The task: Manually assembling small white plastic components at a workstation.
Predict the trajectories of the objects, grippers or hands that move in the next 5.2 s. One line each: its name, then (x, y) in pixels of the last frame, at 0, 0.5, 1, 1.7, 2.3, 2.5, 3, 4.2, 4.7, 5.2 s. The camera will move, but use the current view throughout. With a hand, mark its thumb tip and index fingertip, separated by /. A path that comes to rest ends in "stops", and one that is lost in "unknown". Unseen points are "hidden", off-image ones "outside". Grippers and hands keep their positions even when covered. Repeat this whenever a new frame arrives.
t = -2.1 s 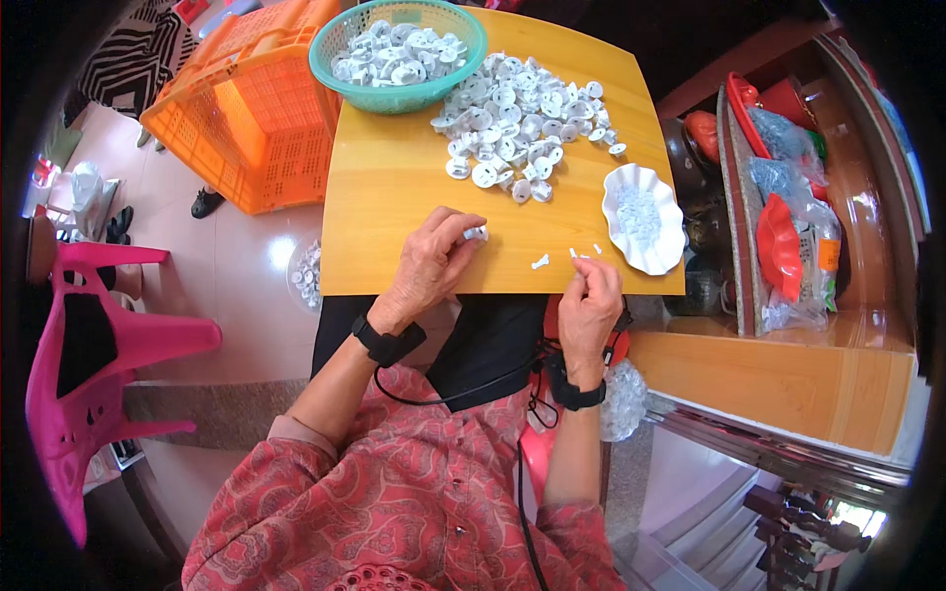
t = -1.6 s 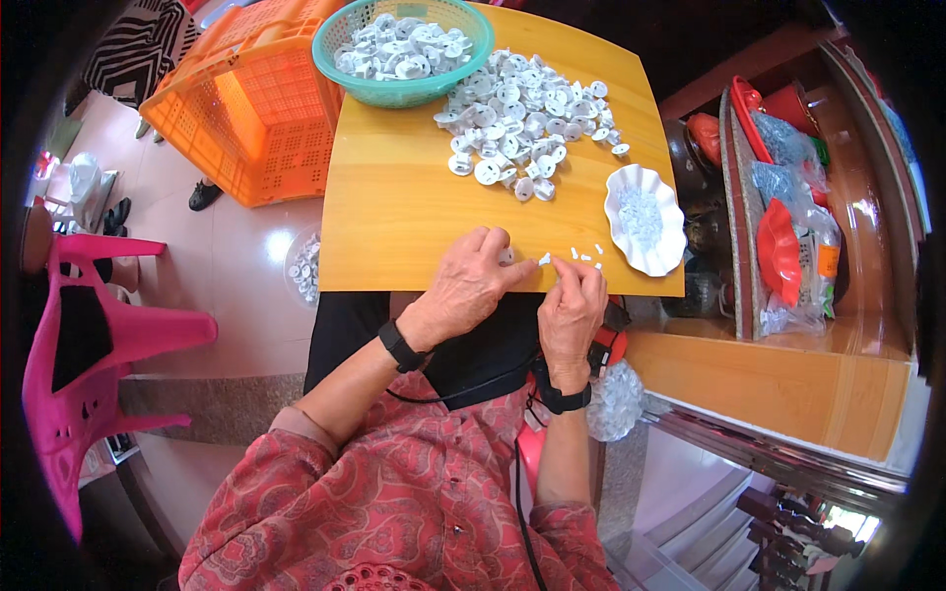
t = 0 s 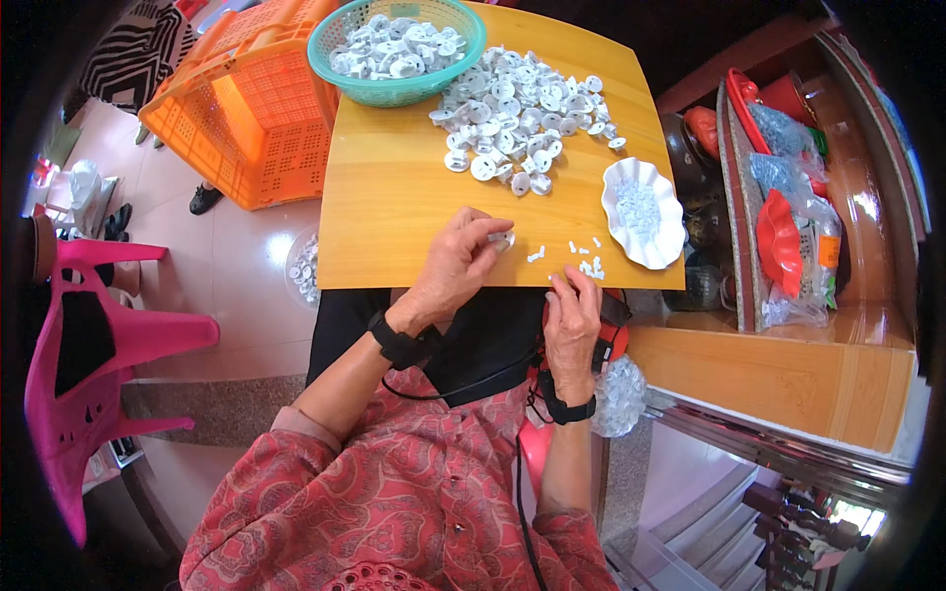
white plastic disc: (501, 239) (490, 256) (497, 267) (499, 277) (497, 282) (495, 274) (496, 276) (402, 53) hidden hidden
white plastic disc: (483, 168) (483, 168) (483, 168) (483, 168) (483, 168) (483, 168) (483, 168) (483, 168) (484, 189) (484, 210)
small white plastic pin: (551, 276) (555, 285) (543, 303) (506, 286) hidden hidden hidden hidden hidden hidden
left hand: (497, 246)/(508, 221) (485, 258)/(495, 245) (476, 259)/(495, 254) (476, 271)/(498, 261) (483, 283)/(501, 268) (480, 278)/(497, 263) (482, 276)/(499, 263) (394, 53)/(400, 47) (489, 173)/(486, 149) (484, 203)/(482, 186)
right hand: (557, 296)/(561, 278) (562, 293)/(569, 283) (549, 294)/(551, 289) (511, 289)/(527, 274) (507, 289)/(523, 275) (505, 286)/(518, 275) (507, 282)/(522, 271) (511, 287)/(519, 282) (537, 285)/(542, 283) (559, 288)/(552, 256)

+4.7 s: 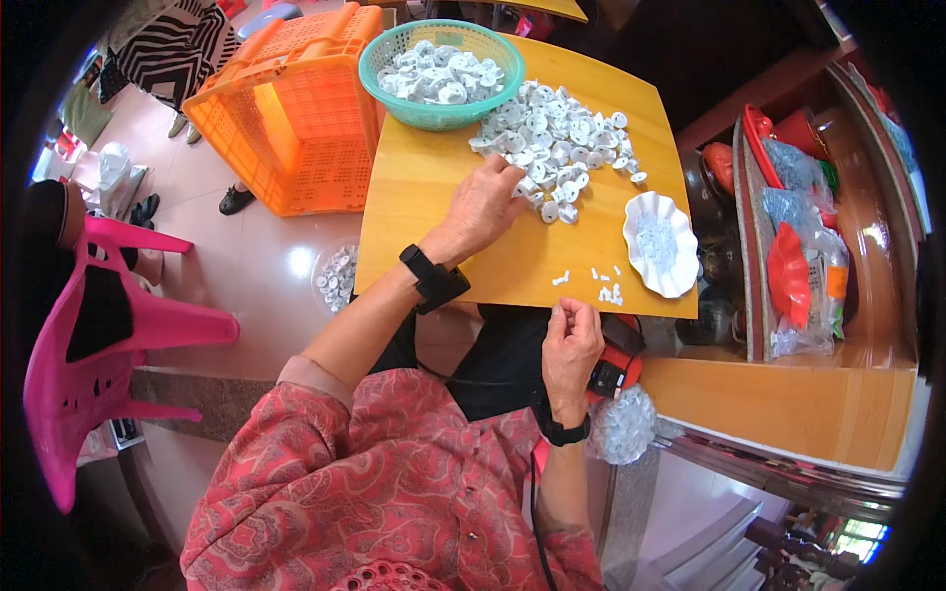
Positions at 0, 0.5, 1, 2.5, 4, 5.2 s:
white plastic disc: (516, 214) (516, 233) (516, 254) (527, 298) (500, 268) hidden
small white plastic pin: (566, 275) (570, 280) (566, 311) hidden hidden hidden
left hand: (521, 201)/(520, 178) (514, 229)/(514, 212) (515, 253)/(522, 244) (522, 313)/(532, 283) (504, 276)/(509, 258) (501, 211)/(501, 189)
right hand: (560, 307)/(565, 306) (580, 313)/(575, 282) (568, 313)/(575, 301) (541, 304)/(547, 304) (548, 303)/(549, 307) (560, 317)/(563, 284)

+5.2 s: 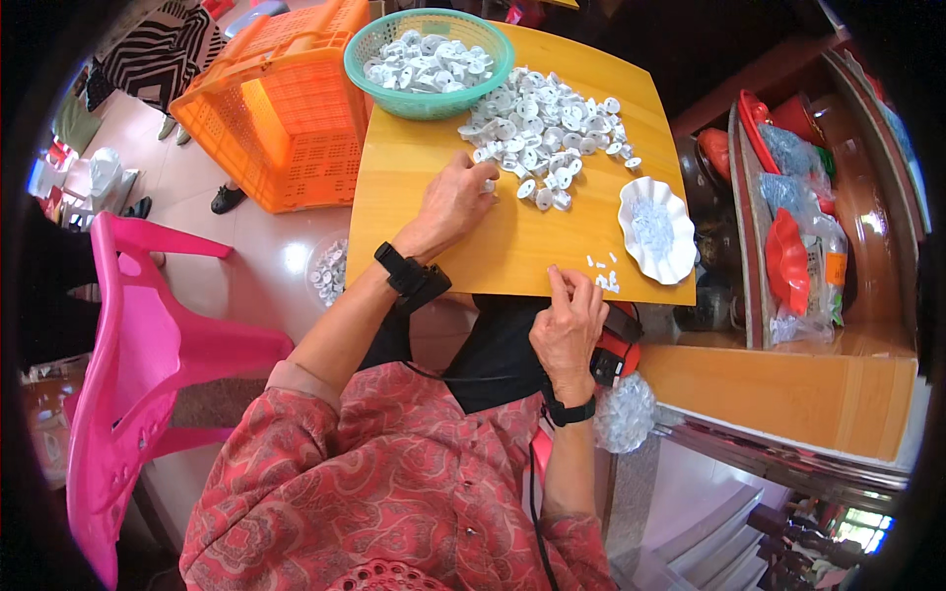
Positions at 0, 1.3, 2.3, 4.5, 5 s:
white plastic disc: (488, 185) (478, 221) (478, 221) (496, 229) (523, 267)
small white plastic pin: hidden hidden (528, 269) (526, 245) (526, 245)
left hand: (492, 199)/(492, 176) (530, 269)/(534, 275) (520, 269)/(517, 259) (486, 233)/(486, 213) (501, 258)/(526, 249)
right hand: (555, 305)/(557, 272) (548, 268)/(546, 262) (552, 278)/(550, 269) (546, 279)/(543, 278) (540, 276)/(545, 282)

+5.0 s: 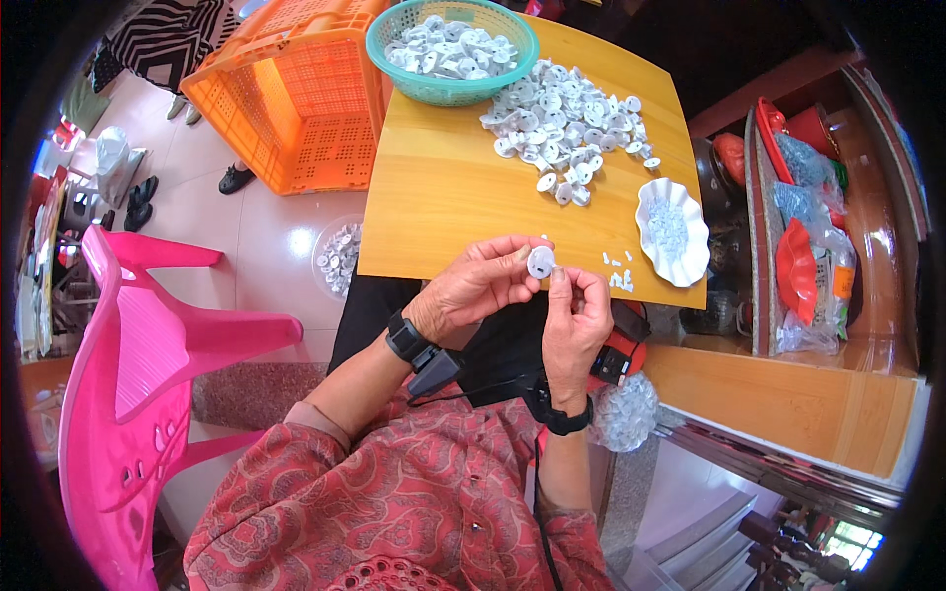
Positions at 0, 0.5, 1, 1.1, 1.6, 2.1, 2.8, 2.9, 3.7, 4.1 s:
white plastic disc: (541, 262) (537, 266) (533, 268) (533, 268) (527, 272) (530, 275) (531, 272) (531, 272) (522, 280) (525, 283)
left hand: (520, 251)/(545, 243) (515, 254)/(541, 244) (516, 259)/(538, 246) (517, 260)/(538, 247) (519, 268)/(536, 258) (521, 273)/(538, 263) (515, 265)/(538, 257) (515, 265)/(538, 257) (505, 283)/(527, 256) (507, 282)/(530, 257)
right hand: (559, 272)/(563, 278) (550, 277)/(559, 283) (544, 279)/(552, 285) (544, 279)/(553, 285) (543, 280)/(551, 286) (542, 278)/(549, 285) (541, 280)/(545, 286) (541, 280)/(546, 286) (528, 296)/(542, 289) (530, 292)/(541, 296)

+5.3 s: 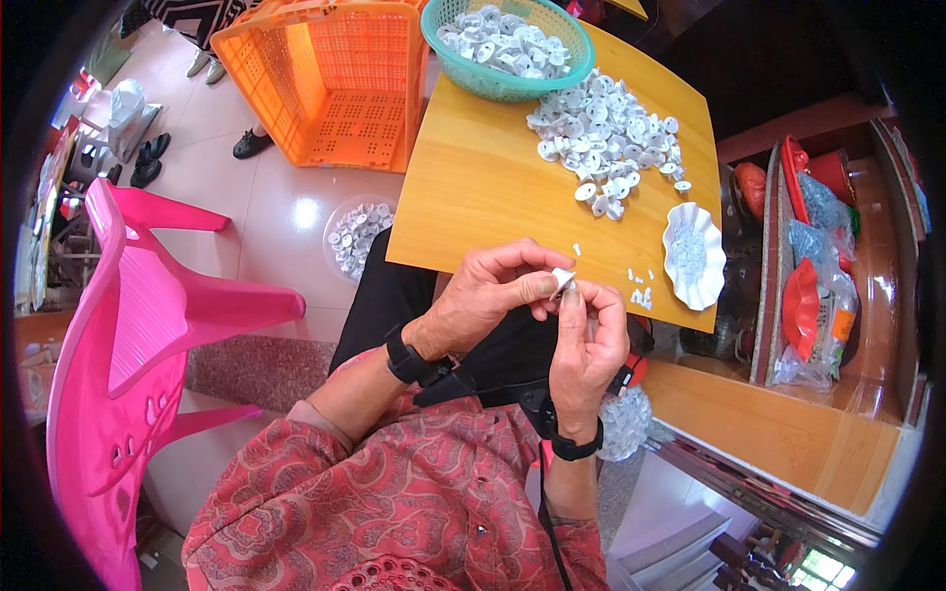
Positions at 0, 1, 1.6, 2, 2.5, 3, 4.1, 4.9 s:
white plastic disc: (560, 281) (534, 210) hidden hidden hidden hidden hidden hidden
white plastic disc: (585, 192) (585, 192) (585, 192) (587, 194) (590, 196) (592, 220) (576, 287) (580, 279)
small white plastic pin: (576, 250) (576, 250) (576, 250) hidden hidden hidden (591, 308) (592, 289)
left hand: (549, 284)/(565, 267) (522, 194)/(535, 208) (565, 143)/(558, 135) (579, 194)/(588, 184) (571, 197)/(585, 173) (576, 219)/(579, 202) (557, 289)/(574, 266) (562, 284)/(577, 265)
right hand: (571, 293)/(570, 294) (569, 291)/(569, 280) (585, 290)/(588, 285) (571, 273)/(577, 251) (565, 276)/(577, 255) (537, 292)/(551, 277) (597, 305)/(593, 299) (587, 294)/(591, 297)

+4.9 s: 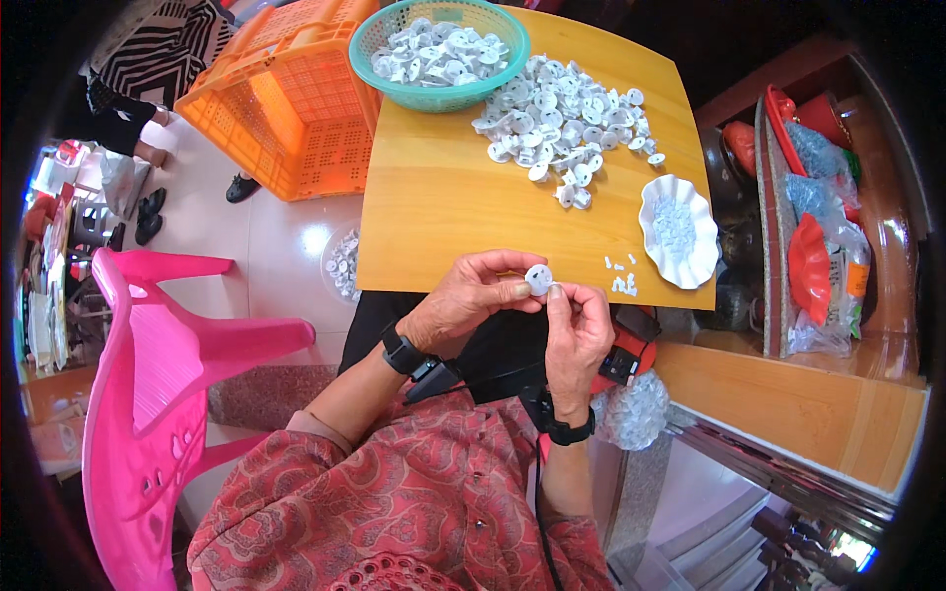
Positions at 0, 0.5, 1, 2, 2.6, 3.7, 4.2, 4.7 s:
white plastic disc: (565, 194) (565, 194) (565, 194) (565, 194) (565, 194) (546, 212) (528, 248) (521, 266)
small white plastic pin: hidden hidden hidden hidden hidden (585, 271) (572, 296) (565, 284)
left hand: (526, 285)/(542, 263) (526, 283)/(539, 261) (525, 292)/(538, 269) (519, 286)/(531, 264) (463, 58)/(458, 53) (551, 213)/(543, 203) (526, 247)/(523, 240) (521, 266)/(531, 249)
right hand: (556, 291)/(562, 294) (550, 287)/(554, 290) (548, 292)/(552, 293) (539, 289)/(543, 292) (532, 297)/(536, 298) (589, 302)/(593, 273) (574, 302)/(580, 300) (564, 291)/(563, 293)

